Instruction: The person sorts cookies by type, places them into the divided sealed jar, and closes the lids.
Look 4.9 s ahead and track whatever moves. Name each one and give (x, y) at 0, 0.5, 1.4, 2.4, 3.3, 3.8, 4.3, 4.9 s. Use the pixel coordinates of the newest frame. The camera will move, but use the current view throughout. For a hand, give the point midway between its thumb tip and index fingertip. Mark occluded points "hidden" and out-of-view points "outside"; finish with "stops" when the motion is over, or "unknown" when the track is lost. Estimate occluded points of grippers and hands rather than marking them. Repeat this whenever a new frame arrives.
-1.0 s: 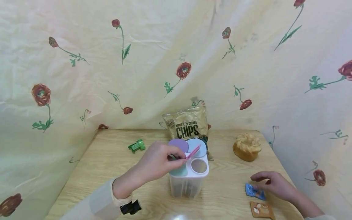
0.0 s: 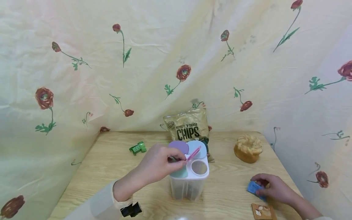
blue cookie packet: (256, 189) (254, 180) (229, 158) (199, 163) (197, 169) hidden hidden hidden
right hand: (259, 187) (259, 176) (238, 154) (212, 161) (203, 167) (209, 165) (239, 169) (258, 189)

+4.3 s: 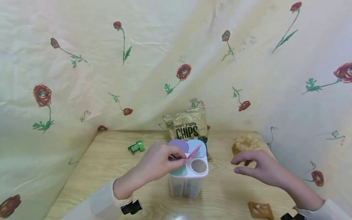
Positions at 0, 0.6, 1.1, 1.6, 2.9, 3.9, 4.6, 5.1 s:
orange cookie packet: (260, 211) (260, 211) (260, 211) (261, 210) (247, 184) (211, 158) (201, 163) (199, 166)
right hand: (239, 168) (257, 188) (261, 199) (260, 205) (251, 180) (222, 156) (211, 160) (204, 170)

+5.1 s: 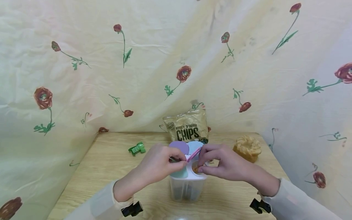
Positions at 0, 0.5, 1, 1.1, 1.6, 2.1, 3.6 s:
left hand: (191, 163) (191, 163) (192, 163) (192, 163) (193, 164) (184, 149) unknown
right hand: (204, 171) (202, 173) (204, 171) (206, 168) (207, 150) (209, 157) unknown

